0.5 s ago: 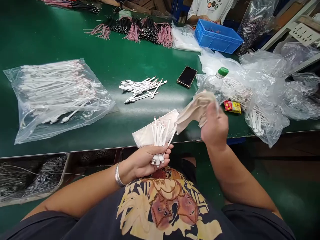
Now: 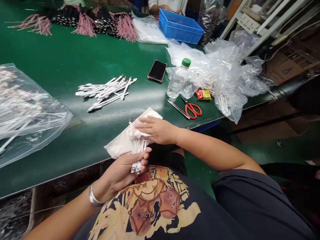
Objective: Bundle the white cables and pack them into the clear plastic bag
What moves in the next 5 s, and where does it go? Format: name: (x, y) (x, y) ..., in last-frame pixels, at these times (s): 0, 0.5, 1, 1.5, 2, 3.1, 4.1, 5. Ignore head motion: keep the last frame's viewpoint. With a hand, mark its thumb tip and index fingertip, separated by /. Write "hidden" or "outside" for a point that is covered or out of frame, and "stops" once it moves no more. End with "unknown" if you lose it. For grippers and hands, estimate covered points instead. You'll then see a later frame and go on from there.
bundle of white cables: (138, 149) (139, 151) (137, 163) (137, 150) (138, 147) (114, 145) (148, 160) (139, 155)
crumpled white wiping rag: (138, 129) (136, 131) (140, 130) (143, 139) (144, 120) (150, 109) (155, 111) (155, 111)
flat folded white cloth: (127, 138) (127, 138) (127, 138) (127, 138) (127, 138) (130, 116) stops
left hand: (147, 155)/(150, 150) (147, 155)/(150, 152) (148, 155)/(147, 154) (147, 155)/(149, 155) (148, 156)/(152, 150) (127, 154)/(135, 149) (140, 178)/(150, 161) (136, 157)/(139, 166)
right hand: (143, 136)/(136, 132) (142, 137)/(141, 137) (133, 148)/(132, 149) (140, 146)/(138, 145) (141, 133)/(139, 130) (147, 112)/(152, 107) (136, 166)/(130, 169) (137, 164)/(131, 170)

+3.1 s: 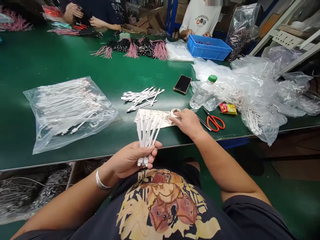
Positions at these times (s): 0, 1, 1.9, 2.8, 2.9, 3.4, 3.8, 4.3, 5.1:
bundle of white cables: (146, 139) (168, 159) (161, 154) (161, 155) (161, 154) (161, 155) (160, 156) (157, 156) (148, 145)
left hand: (155, 148)/(161, 146) (160, 173)/(170, 161) (158, 154)/(159, 163) (161, 157)/(159, 161) (161, 157)/(159, 161) (161, 158)/(159, 159) (161, 158)/(159, 160) (168, 147)/(172, 153) (149, 130)/(154, 127)
right hand: (172, 117)/(175, 114) (160, 160)/(153, 163) (159, 160)/(152, 165) (159, 165)/(153, 167) (159, 164)/(153, 167) (157, 168)/(153, 170) (156, 170)/(153, 173) (155, 176)/(149, 178) (167, 149)/(165, 154)

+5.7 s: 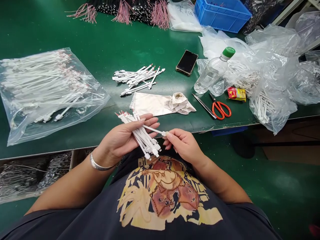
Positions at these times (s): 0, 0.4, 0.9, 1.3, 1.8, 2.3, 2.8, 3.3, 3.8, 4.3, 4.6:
bundle of white cables: (141, 135) (143, 138) (141, 137) (141, 138) (142, 138) (141, 136) (144, 141) (141, 131) (141, 130) stops
left hand: (146, 123)/(152, 116) (149, 125)/(155, 119) (145, 124)/(152, 118) (145, 123)/(152, 118) (144, 124)/(152, 119) (144, 122)/(151, 117) (145, 125)/(152, 120) (141, 115)/(148, 111) (141, 114)/(148, 110) (142, 115)/(149, 111) (144, 115)/(152, 111)
right hand: (167, 132)/(165, 140) (160, 130)/(161, 141) (164, 139)/(157, 146) (162, 141)/(162, 146) (167, 134)/(166, 141) (161, 145)/(164, 153) (155, 133)/(158, 137) (166, 129)/(159, 137) (165, 133)/(163, 139) (167, 136)/(166, 141) (161, 143)/(159, 146)

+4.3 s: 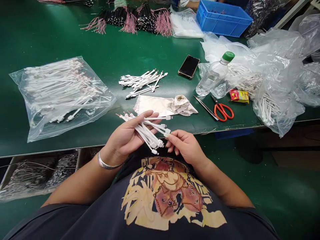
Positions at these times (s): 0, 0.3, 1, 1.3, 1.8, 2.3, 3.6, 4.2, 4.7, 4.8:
right hand: (169, 136)/(168, 141) (164, 143)/(161, 146) (165, 143)/(164, 145) (166, 139)/(164, 145) (168, 138)/(164, 144) (165, 140)/(161, 143) (161, 145)/(159, 144) (159, 153)/(158, 157) (155, 152)/(158, 156) (155, 151)/(158, 156)

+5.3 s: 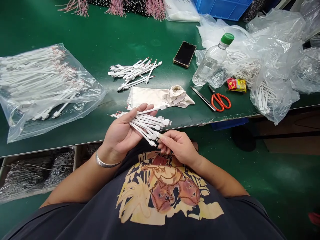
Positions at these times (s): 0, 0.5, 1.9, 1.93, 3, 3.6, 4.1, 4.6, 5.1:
bundle of white cables: (144, 123) (144, 124) (154, 130) (154, 131) (158, 138) (165, 131) (164, 132) (160, 136) (157, 136)
left hand: (139, 109)/(146, 104) (139, 110)/(147, 104) (137, 153)/(147, 141) (135, 153)/(143, 144) (158, 136)/(159, 147) (161, 132)/(163, 143) (161, 133)/(162, 139) (160, 136)/(160, 143) (161, 138)/(158, 143)
right hand: (161, 136)/(159, 143) (157, 134)/(159, 144) (152, 142)/(146, 146) (150, 142)/(146, 145) (156, 149)/(152, 152) (166, 138)/(162, 149) (165, 141)/(161, 151) (159, 145)/(153, 154) (157, 150)/(152, 155)

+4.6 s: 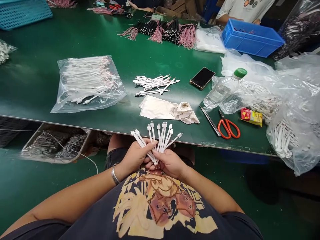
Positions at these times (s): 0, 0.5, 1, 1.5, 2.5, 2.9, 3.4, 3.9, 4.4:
bundle of white cables: (157, 143) (154, 142) (154, 142) (153, 144) (151, 143) (151, 142) (135, 149) (81, 173) (74, 100)
left hand: (157, 142)/(156, 150) (157, 145)/(154, 149) (156, 146)/(152, 154) (149, 142)/(158, 149) (138, 146)/(141, 154) (139, 148)/(138, 154) (139, 158)/(145, 159) (80, 152)/(81, 124) (45, 95)/(54, 96)
right hand: (153, 151)/(146, 158) (150, 155)/(144, 159) (150, 156)/(143, 159) (149, 156)/(142, 157) (143, 156)/(141, 157) (142, 155)/(140, 158) (131, 172)/(130, 171) (84, 160)/(75, 163) (84, 103)/(82, 104)

